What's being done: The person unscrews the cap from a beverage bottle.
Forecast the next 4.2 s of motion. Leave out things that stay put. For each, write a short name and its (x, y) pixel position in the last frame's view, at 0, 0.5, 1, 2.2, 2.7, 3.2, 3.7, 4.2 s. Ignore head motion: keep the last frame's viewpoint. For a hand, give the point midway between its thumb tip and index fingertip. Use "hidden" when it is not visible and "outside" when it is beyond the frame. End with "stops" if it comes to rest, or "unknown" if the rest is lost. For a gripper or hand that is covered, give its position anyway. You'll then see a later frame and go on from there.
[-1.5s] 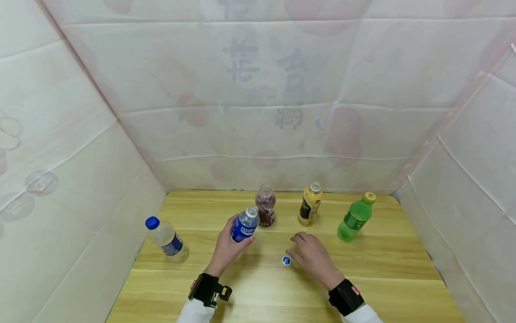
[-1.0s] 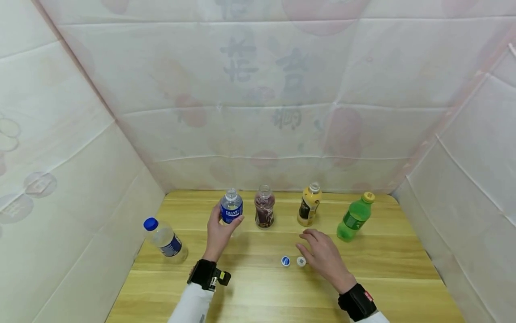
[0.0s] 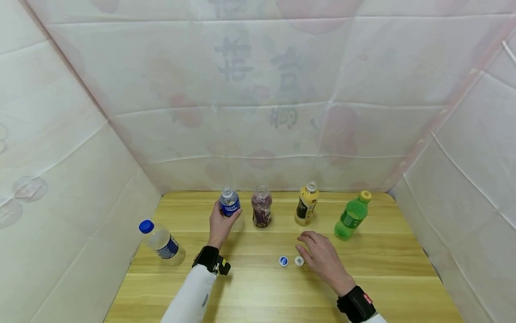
solid blue bottle cap: (146, 226) (146, 226) (146, 226) (146, 226) (146, 226) (147, 225) (145, 226) (160, 218)
left hand: (228, 205) (229, 209) (220, 211) (162, 224) (145, 230) (151, 238) (153, 237) (168, 233)

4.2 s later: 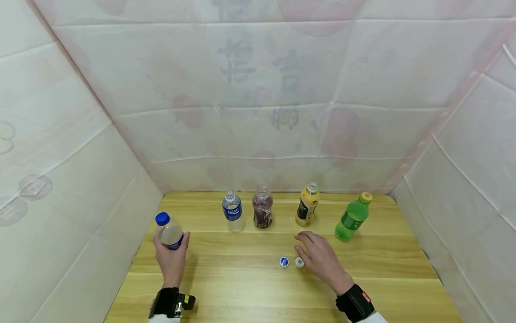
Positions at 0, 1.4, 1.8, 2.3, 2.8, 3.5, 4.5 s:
cloudy plastic bottle with blue and white label: (173, 239) (254, 243) (260, 244) (263, 244) (262, 246) (264, 247) (265, 251)
solid blue bottle cap: (162, 218) (271, 227) (281, 231) (286, 232) (286, 233) stops
left hand: (169, 232) (252, 245) (258, 246) (260, 248) (262, 248) (264, 250) (269, 254)
right hand: (293, 245) (289, 229) (281, 229) (280, 232) (279, 234) (278, 235) (278, 239)

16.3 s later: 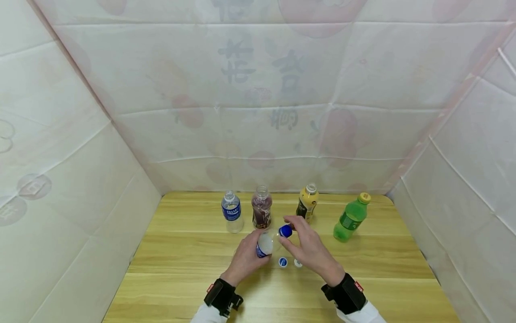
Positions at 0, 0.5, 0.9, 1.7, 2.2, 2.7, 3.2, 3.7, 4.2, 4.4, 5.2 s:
cloudy plastic bottle with blue and white label: (264, 245) (265, 246) (264, 245) (259, 244) (257, 244) (255, 244) (255, 244) (253, 244) (249, 243) (247, 245) (208, 230)
solid blue bottle cap: (285, 231) (287, 231) (286, 232) (305, 237) (319, 246) (328, 254) (327, 259) stops
left hand: (265, 247) (265, 248) (264, 248) (260, 247) (258, 246) (255, 246) (254, 245) (253, 246) (250, 245) (248, 246) (207, 228)
right hand: (279, 231) (279, 234) (279, 234) (299, 240) (313, 249) (322, 258) (320, 263) (320, 265) (320, 265) (320, 265) (323, 255)

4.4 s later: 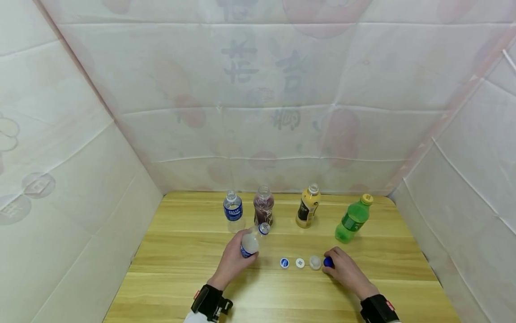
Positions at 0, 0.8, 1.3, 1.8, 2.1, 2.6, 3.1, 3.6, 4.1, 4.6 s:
cloudy plastic bottle with blue and white label: (249, 245) (210, 230) (201, 220) (204, 214) stops
left hand: (250, 246) (209, 229) (198, 217) (201, 211) (201, 211) (194, 215) (189, 232) (193, 243) (208, 244) (223, 241)
right hand: (322, 266) (325, 256) (326, 254) (328, 255) (328, 255) (336, 248) (358, 239) (368, 222) (363, 213) (359, 213)

